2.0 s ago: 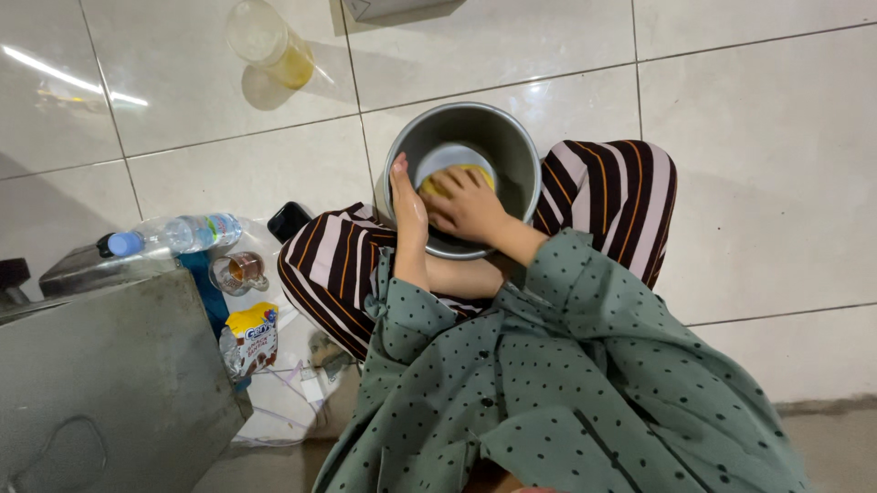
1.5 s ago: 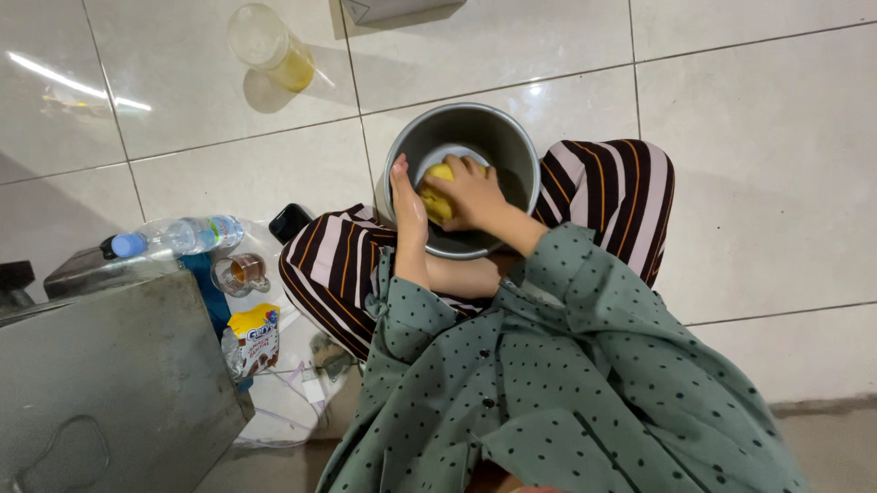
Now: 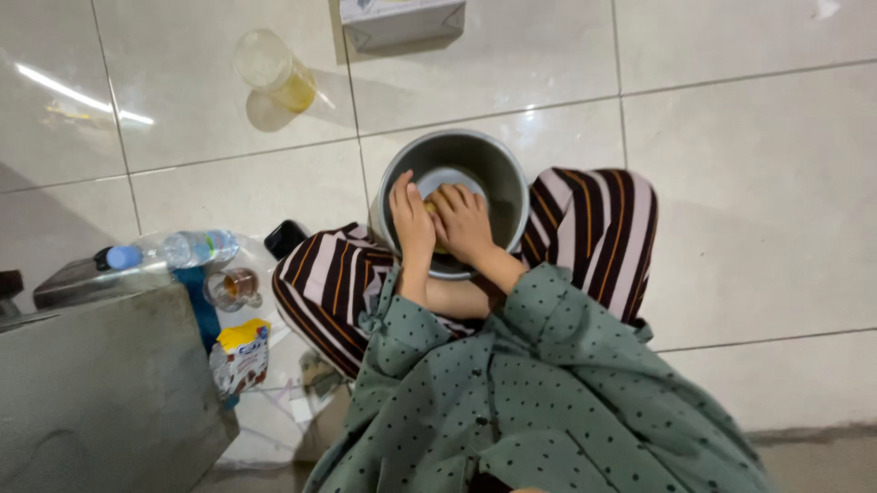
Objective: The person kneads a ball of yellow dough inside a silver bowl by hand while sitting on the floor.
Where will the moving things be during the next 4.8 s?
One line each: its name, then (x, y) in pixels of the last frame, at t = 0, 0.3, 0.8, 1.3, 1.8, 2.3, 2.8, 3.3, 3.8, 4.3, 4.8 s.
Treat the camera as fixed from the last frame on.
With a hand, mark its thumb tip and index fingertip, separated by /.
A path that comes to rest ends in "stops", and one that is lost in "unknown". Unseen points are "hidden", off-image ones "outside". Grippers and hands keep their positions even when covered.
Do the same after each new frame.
left hand: (408, 186)/(409, 172) (464, 175)/(457, 159) (483, 236)/(475, 201) (442, 172)/(439, 169) (445, 200)/(450, 200) (454, 203)/(451, 193) (450, 190)/(449, 184) (443, 191)/(448, 183) (397, 198)/(398, 186) (407, 186)/(411, 170) (405, 190)/(403, 175)
right hand: (433, 214)/(431, 198) (490, 165)/(477, 154) (494, 171)/(480, 160) (489, 170)/(477, 164) (457, 199)/(456, 197) (458, 201)/(454, 190) (454, 191)/(451, 183) (456, 188)/(450, 183) (443, 245)/(429, 215) (456, 230)/(454, 204) (430, 221)/(430, 200)

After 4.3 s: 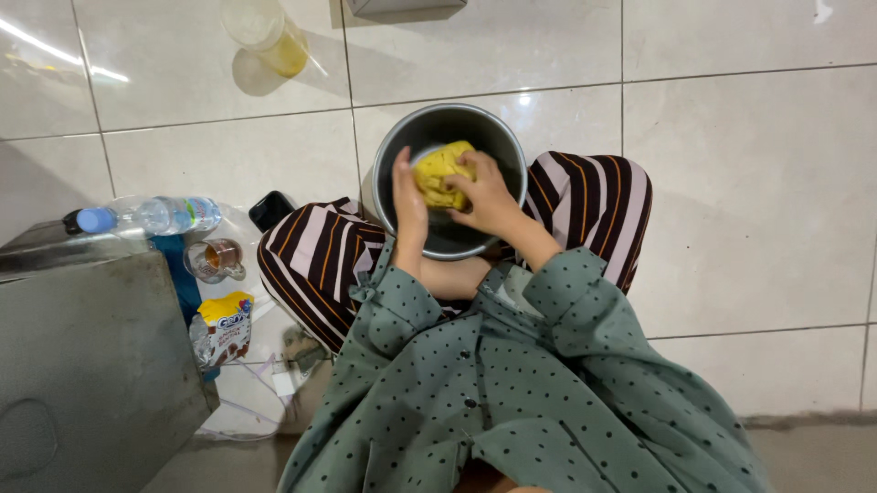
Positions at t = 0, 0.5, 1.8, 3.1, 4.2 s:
left hand: (403, 163)/(407, 146) (400, 167)/(397, 152) (465, 157)/(445, 147) (391, 167)/(392, 154) (458, 139)/(440, 130)
right hand: (450, 211)/(449, 185) (423, 201)/(424, 179) (497, 139)/(478, 134) (449, 202)/(442, 175) (502, 160)/(493, 148)

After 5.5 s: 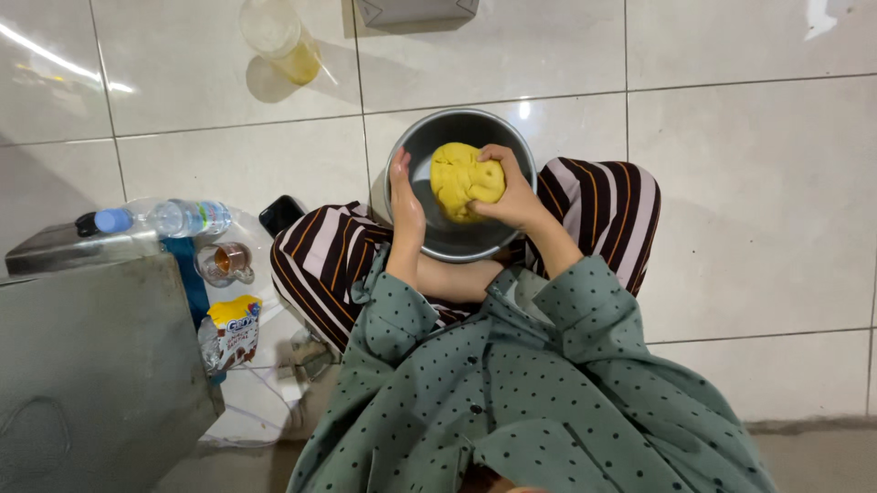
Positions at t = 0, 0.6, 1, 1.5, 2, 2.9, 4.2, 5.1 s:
ball of yellow dough: (466, 182) (456, 182) (450, 177) (458, 190) (451, 171) (450, 196) (464, 199) (465, 180)
left hand: (394, 168)/(399, 149) (407, 160)/(409, 149) (395, 163)/(400, 147) (392, 164)/(401, 151) (421, 162)/(420, 150) (412, 166)/(411, 151) (467, 178)/(460, 163) (404, 169)/(409, 150)
right hand: (468, 206)/(482, 160) (437, 161)/(442, 147) (429, 139)/(437, 134) (451, 206)/(457, 161) (442, 181)/(442, 148) (437, 210)/(430, 192) (494, 163)/(486, 154) (470, 199)/(490, 165)

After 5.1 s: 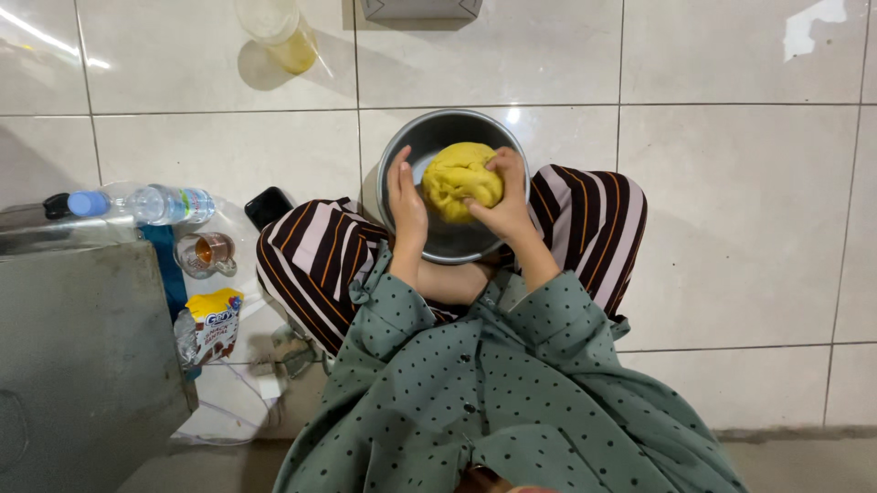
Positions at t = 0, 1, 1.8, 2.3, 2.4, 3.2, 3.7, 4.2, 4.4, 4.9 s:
ball of yellow dough: (462, 181) (444, 188) (457, 191) (451, 180) (447, 178) (457, 198) (459, 190) (445, 196) (455, 197) (455, 173)
left hand: (402, 165)/(407, 147) (398, 164)/(401, 147) (401, 165)/(401, 148) (449, 152)/(445, 134) (464, 162)/(451, 146) (480, 220)/(477, 183) (471, 189)/(460, 162) (408, 177)/(404, 162) (404, 167)/(400, 155) (427, 171)/(424, 155)
right hand: (466, 200)/(488, 168) (421, 190)/(425, 170) (459, 198)/(469, 173) (480, 183)/(481, 167) (489, 174)/(487, 162) (496, 162)/(492, 153) (492, 162)/(487, 151) (432, 220)/(424, 177) (448, 226)/(442, 187) (451, 207)/(451, 174)

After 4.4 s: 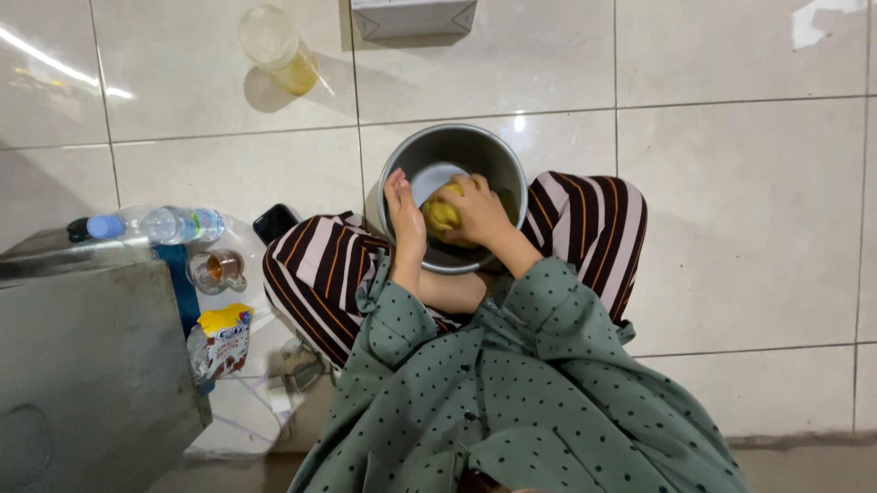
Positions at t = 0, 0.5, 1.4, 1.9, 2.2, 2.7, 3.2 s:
ball of yellow dough: (452, 208) (451, 185) (448, 195) (447, 199) (447, 213) (454, 189) (452, 191)
left hand: (401, 181)/(398, 169) (423, 183)/(420, 168) (405, 181)/(402, 165) (405, 181)/(402, 164) (405, 181)/(403, 165) (407, 183)/(407, 165) (474, 177)/(471, 158)
right hand: (447, 237)/(439, 199) (448, 218)/(447, 186) (421, 195)/(424, 178) (421, 214)/(420, 176) (441, 246)/(434, 205) (445, 234)/(436, 209) (490, 174)/(481, 169)

